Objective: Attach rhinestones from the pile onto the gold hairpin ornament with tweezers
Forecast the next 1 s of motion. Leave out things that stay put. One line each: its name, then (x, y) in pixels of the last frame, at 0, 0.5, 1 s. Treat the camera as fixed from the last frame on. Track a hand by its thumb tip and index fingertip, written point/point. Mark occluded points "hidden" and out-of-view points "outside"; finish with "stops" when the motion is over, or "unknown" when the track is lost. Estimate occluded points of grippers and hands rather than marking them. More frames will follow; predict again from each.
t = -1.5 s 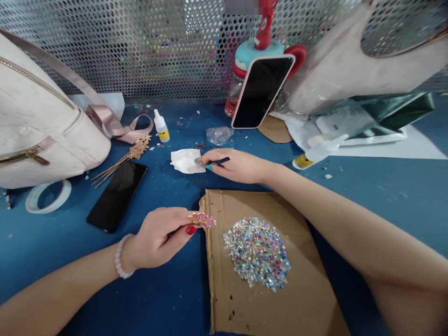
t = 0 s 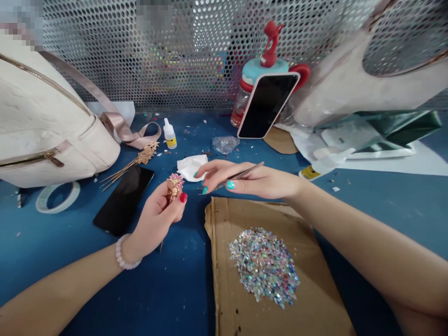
metal tweezers: (237, 176) (234, 185) (230, 183)
left hand: (187, 194)/(178, 202) (194, 202)/(190, 205) (187, 197)/(183, 206)
right hand: (229, 190)/(206, 197) (226, 200)/(203, 211) (223, 195)/(202, 204)

